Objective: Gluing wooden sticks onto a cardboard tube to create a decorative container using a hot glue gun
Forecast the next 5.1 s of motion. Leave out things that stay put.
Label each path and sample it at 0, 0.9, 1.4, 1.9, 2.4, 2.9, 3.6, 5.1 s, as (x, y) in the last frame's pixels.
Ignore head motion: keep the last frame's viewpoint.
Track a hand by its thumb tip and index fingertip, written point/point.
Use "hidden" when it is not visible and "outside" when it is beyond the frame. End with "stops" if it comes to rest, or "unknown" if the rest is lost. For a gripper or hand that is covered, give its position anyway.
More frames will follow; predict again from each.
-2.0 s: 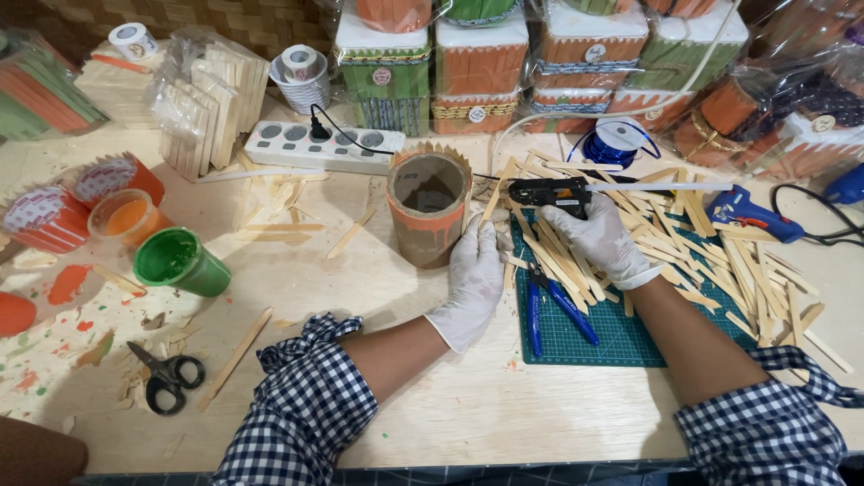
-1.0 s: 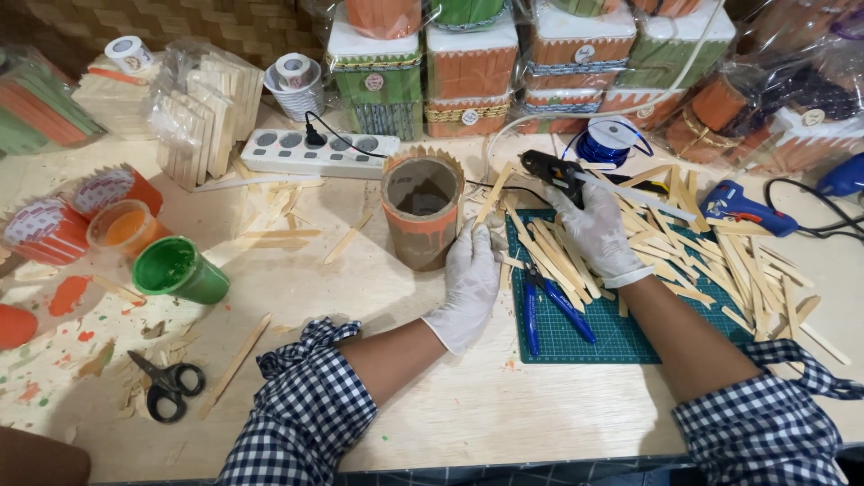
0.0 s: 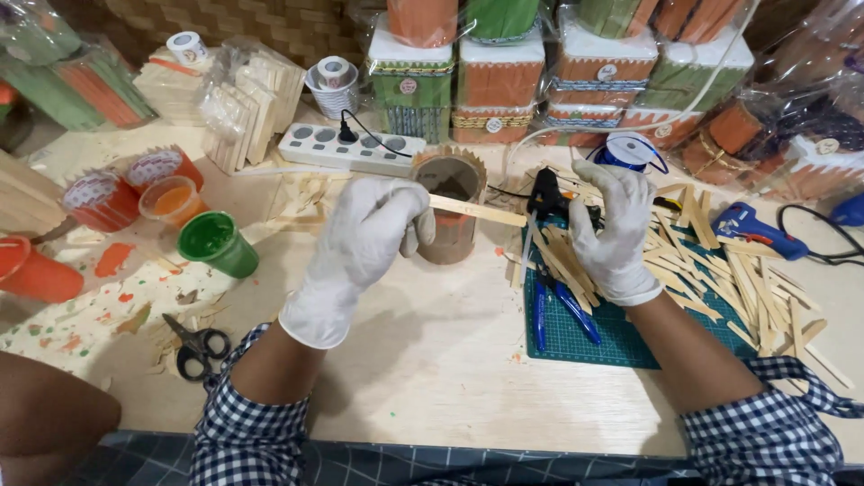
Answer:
cardboard tube partly covered with sticks: (447, 204) (447, 204) (447, 204) (450, 198) (472, 193) stops
flat wooden stick: (471, 209) (476, 235) (492, 219) (488, 225) (485, 229) (471, 235) (478, 230) (478, 218)
left hand: (428, 198)/(424, 243) (451, 219)/(445, 255) (463, 201)/(445, 231) (459, 235)/(458, 204) (465, 223)/(471, 187) (461, 227)/(452, 200) (475, 206)/(472, 198) (480, 195)/(476, 189)
right hand: (571, 199)/(574, 171) (500, 258)/(504, 248) (503, 241)/(505, 236) (492, 253)/(493, 248) (485, 252)/(488, 246) (474, 260)/(478, 252) (478, 258)/(482, 248) (475, 249)/(487, 242)

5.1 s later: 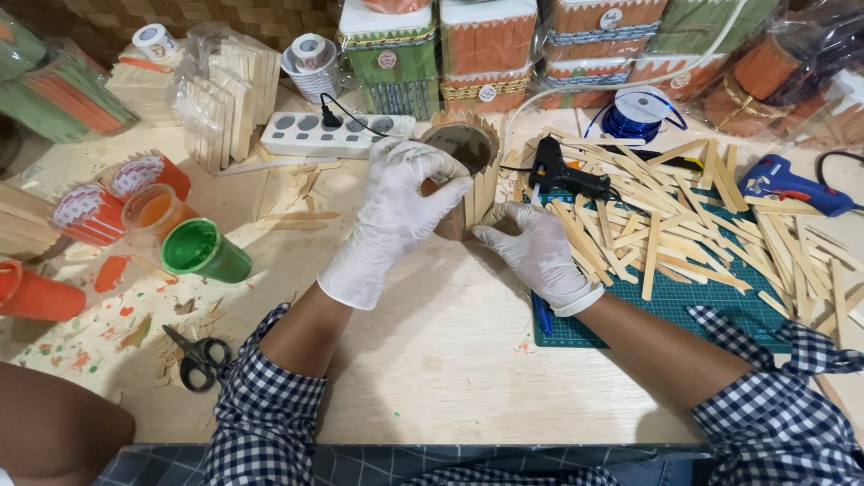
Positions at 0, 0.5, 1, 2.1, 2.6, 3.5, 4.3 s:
left hand: (468, 180)/(462, 175) (469, 180)/(463, 175) (470, 200)/(463, 159) (474, 191)/(466, 176) (476, 193)/(468, 171) (470, 218)/(467, 167) (471, 197)/(467, 179)

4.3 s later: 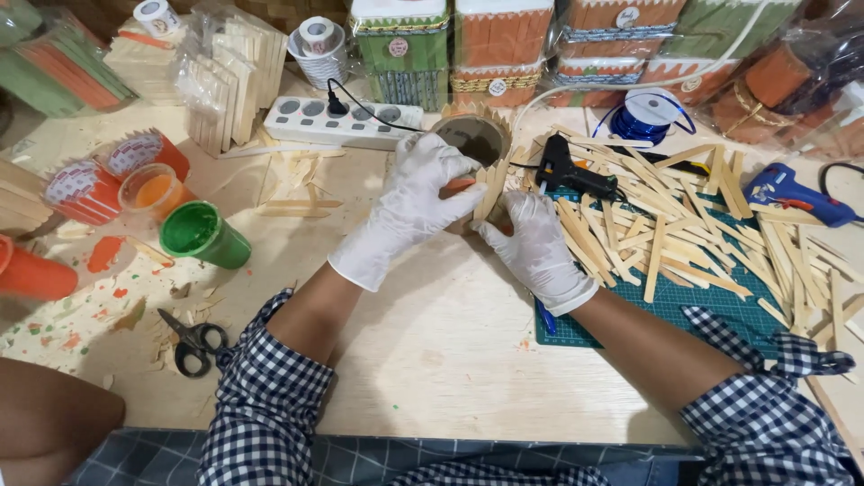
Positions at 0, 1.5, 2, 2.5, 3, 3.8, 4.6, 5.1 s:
black hot glue gun: (562, 169) (562, 169) (562, 169) (562, 169) (562, 169) (562, 169) (595, 132) (612, 136)
flat wooden stick: hidden hidden hidden hidden (561, 222) (594, 409) (535, 220) (527, 212)
left hand: (481, 191)/(478, 173) (489, 187)/(478, 170) (492, 183)/(450, 90) (528, 284)/(536, 267) (538, 283)/(529, 243) (554, 382)/(561, 372) (531, 262)/(529, 259) (526, 258)/(525, 253)
right hand: (478, 227)/(498, 225) (476, 236)/(494, 225) (530, 199)/(546, 195) (556, 255)/(569, 239) (558, 228)/(563, 223) (585, 196)/(617, 157) (628, 171)/(620, 154) (591, 165)/(601, 153)

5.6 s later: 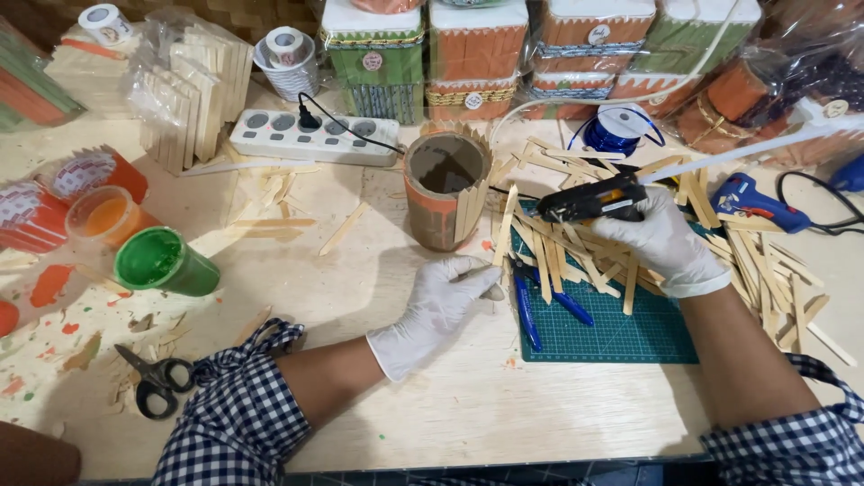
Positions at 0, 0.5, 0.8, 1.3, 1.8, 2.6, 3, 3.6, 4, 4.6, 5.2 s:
black hot glue gun: (594, 201) (566, 215) (564, 215) (564, 216) (562, 218) (541, 252) (540, 258) (569, 227) (560, 177) (542, 190) (542, 190)
flat wooden stick: (505, 227) (505, 226) (503, 226) (502, 227) (501, 227) (491, 230) (490, 231) (499, 231) (503, 241) (507, 240) (539, 289)
left hand: (506, 272)/(504, 271) (505, 272)/(502, 273) (509, 269)/(504, 268) (508, 268)/(504, 267) (508, 273)/(506, 273) (492, 266)/(491, 267) (490, 266)/(487, 268) (496, 275)/(495, 283) (506, 282)/(500, 292) (506, 278)/(512, 291) (510, 313)/(508, 339)
right hand: (577, 225)/(585, 207) (554, 241)/(564, 227) (552, 241)/(560, 227) (556, 242)/(561, 229) (548, 243)/(553, 227) (564, 245)/(559, 232) (571, 246)/(573, 235) (571, 235)/(577, 215) (570, 211)/(575, 169) (537, 228)/(530, 211) (559, 268)/(552, 256)

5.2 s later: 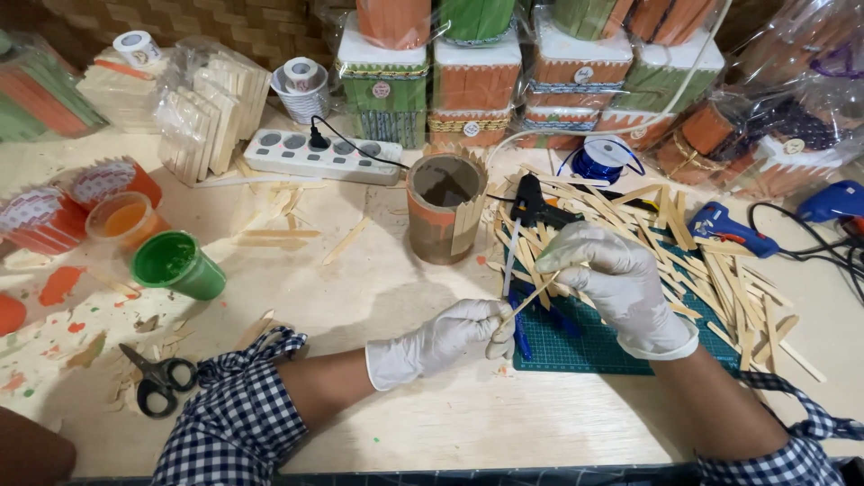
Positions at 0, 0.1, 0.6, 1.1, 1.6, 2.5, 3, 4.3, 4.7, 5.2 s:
flat wooden stick: (532, 294) (531, 297) (479, 243) (449, 246) (442, 240) (444, 236) (445, 233) (454, 233) stops
left hand: (505, 320)/(503, 344) (506, 321)/(503, 337) (399, 241)/(411, 221) (435, 252)/(385, 178) (460, 270)/(424, 189) (463, 255)/(427, 177) (458, 254)/(422, 179) (457, 251)/(421, 189) stops
right hand: (550, 272)/(544, 263) (545, 280)/(543, 270) (473, 248)/(481, 245) (466, 225)/(472, 226) (454, 220)/(460, 220) (451, 217)/(448, 213) (451, 213)/(446, 204) (462, 204)/(459, 181) (497, 174)/(481, 178) (481, 179)/(464, 202)

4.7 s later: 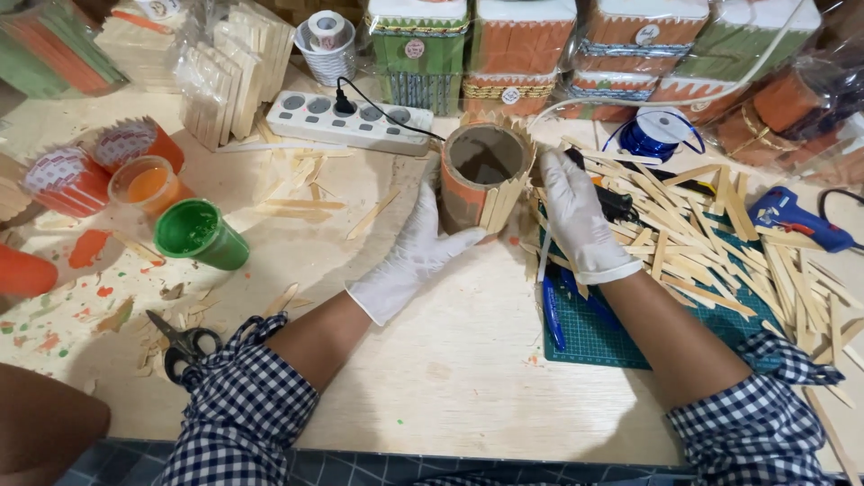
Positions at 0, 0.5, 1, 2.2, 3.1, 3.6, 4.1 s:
cardboard tube partly covered with sticks: (483, 175) (483, 178) (483, 177) (483, 179) (480, 187) (464, 183) (453, 181)
flat wooden stick: (487, 209) (488, 211) (488, 211) (488, 213) (498, 223) hidden hidden
left hand: (494, 238)/(454, 160) (494, 233)/(456, 158) (497, 239)/(462, 157) (503, 236)/(463, 153) (475, 172)/(469, 157) (483, 217)/(446, 154) (480, 243)/(367, 159)
right hand: (540, 147)/(520, 151) (521, 151)/(500, 177) (529, 160)/(507, 187) (548, 152)/(503, 168) (490, 254)/(514, 135) (616, 225)/(616, 232) (588, 253)/(607, 227)

